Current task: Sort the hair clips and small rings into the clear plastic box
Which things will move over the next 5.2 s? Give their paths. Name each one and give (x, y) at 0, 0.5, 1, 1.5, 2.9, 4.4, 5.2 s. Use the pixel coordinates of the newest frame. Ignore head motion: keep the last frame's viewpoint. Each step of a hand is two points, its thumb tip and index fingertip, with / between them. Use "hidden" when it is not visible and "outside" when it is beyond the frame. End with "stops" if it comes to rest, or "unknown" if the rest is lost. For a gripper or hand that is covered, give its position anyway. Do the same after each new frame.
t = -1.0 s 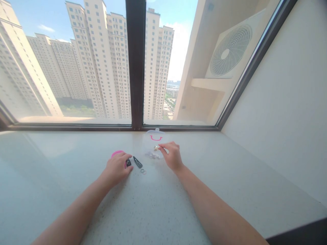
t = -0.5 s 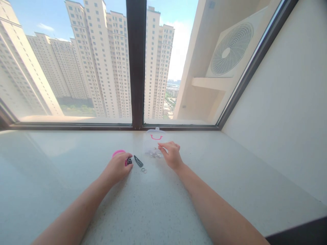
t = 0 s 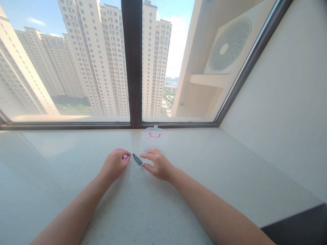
black snap hair clip: (126, 157) (132, 155) (133, 154) (138, 153) (144, 158) (140, 165) (138, 167)
black snap hair clip: (137, 159) (142, 161) (146, 159) (147, 161) (148, 164) stops
left hand: (130, 156)/(131, 157) (131, 151)/(131, 153) (131, 149)/(130, 153) (136, 155)/(139, 152) (141, 162)/(141, 166) (145, 171)/(144, 167) (143, 173)/(142, 169)
right hand: (143, 165)/(140, 156) (146, 165)/(144, 166) (152, 160)/(143, 155) (145, 164)/(145, 161) (147, 162)/(141, 167) (149, 173)/(145, 167) (147, 172)/(147, 164)

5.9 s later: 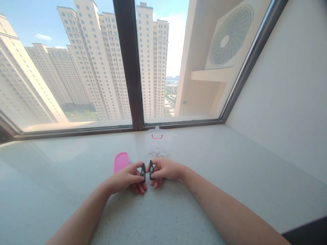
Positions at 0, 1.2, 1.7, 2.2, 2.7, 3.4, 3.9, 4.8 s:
right hand: (151, 179)/(148, 173) (150, 180)/(147, 177) stops

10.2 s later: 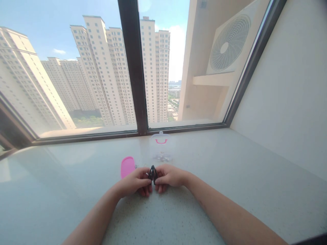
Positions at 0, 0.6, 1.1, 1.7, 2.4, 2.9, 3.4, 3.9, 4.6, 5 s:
black snap hair clip: (151, 174) (152, 173) (151, 174) (146, 168) (145, 167) (148, 169) (145, 166) (143, 167) (135, 175) (149, 178)
black snap hair clip: (154, 174) (156, 173) (157, 173) (156, 169) (159, 164) (158, 162) (157, 163) (159, 165) (181, 166) (184, 168)
left hand: (154, 182)/(155, 181) (154, 181)/(155, 178) (153, 183)/(154, 183) (148, 175)/(146, 178) (145, 169)/(142, 178) (149, 172)/(145, 179) (146, 171)/(144, 177) (144, 172)/(144, 177) (136, 182)/(137, 187) (150, 183)/(151, 191)
right hand: (154, 185)/(153, 183) (155, 184)/(153, 181) (155, 183)/(153, 179) (154, 178)/(154, 175) (154, 171)/(156, 170) (155, 169)/(156, 169) (156, 170)/(156, 170) (158, 171)/(156, 172) (177, 172)/(176, 175) (180, 172)/(178, 178)

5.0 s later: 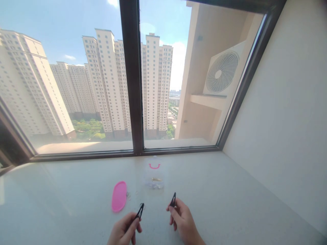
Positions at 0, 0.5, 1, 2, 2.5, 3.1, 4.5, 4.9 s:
black snap hair clip: (140, 211) (146, 179) (149, 182) (151, 182) (152, 182) (153, 180) (153, 179) (152, 175)
black snap hair clip: (173, 200) (161, 187) (158, 180) (155, 186) (156, 185) (159, 183) (156, 181) (158, 178)
clear plastic box with pink handle: (154, 175) (154, 175) (154, 175) (154, 175) (154, 172) (158, 167) stops
left hand: (140, 217)/(141, 225) (148, 184)/(149, 187) (151, 186)/(152, 190) (152, 186)/(154, 189) (153, 187)/(155, 189) (154, 184)/(157, 186) (154, 183)/(156, 186) (154, 180)/(155, 182)
right hand: (169, 205)/(168, 209) (158, 195)/(159, 193) (155, 186)/(155, 186) (153, 190)/(153, 192) (153, 191)/(154, 191) (156, 189)/(155, 187) (154, 186)/(155, 188) (157, 185)/(157, 185)

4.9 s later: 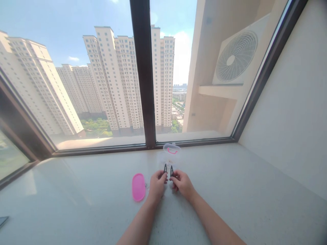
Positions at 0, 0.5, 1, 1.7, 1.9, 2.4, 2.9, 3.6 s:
black snap hair clip: (166, 169) (166, 168) (168, 168) (159, 169) (158, 168) (154, 171) (155, 169) (158, 165)
black snap hair clip: (172, 171) (174, 170) (172, 170) (167, 169) (168, 168) (167, 166) (168, 168) (164, 164)
left hand: (167, 173)/(169, 175) (168, 173)/(169, 173) (169, 172)/(171, 173) (162, 173)/(162, 174) (161, 172)/(160, 172) (157, 177)/(156, 176) (159, 175)/(158, 173) (161, 170)/(160, 168)
right hand: (171, 178)/(171, 178) (173, 176)/(173, 177) (172, 175)/(172, 176) (168, 175)/(167, 176) (168, 173)/(168, 174) (166, 172)/(167, 171) (166, 175)/(168, 173) (161, 169)/(162, 167)

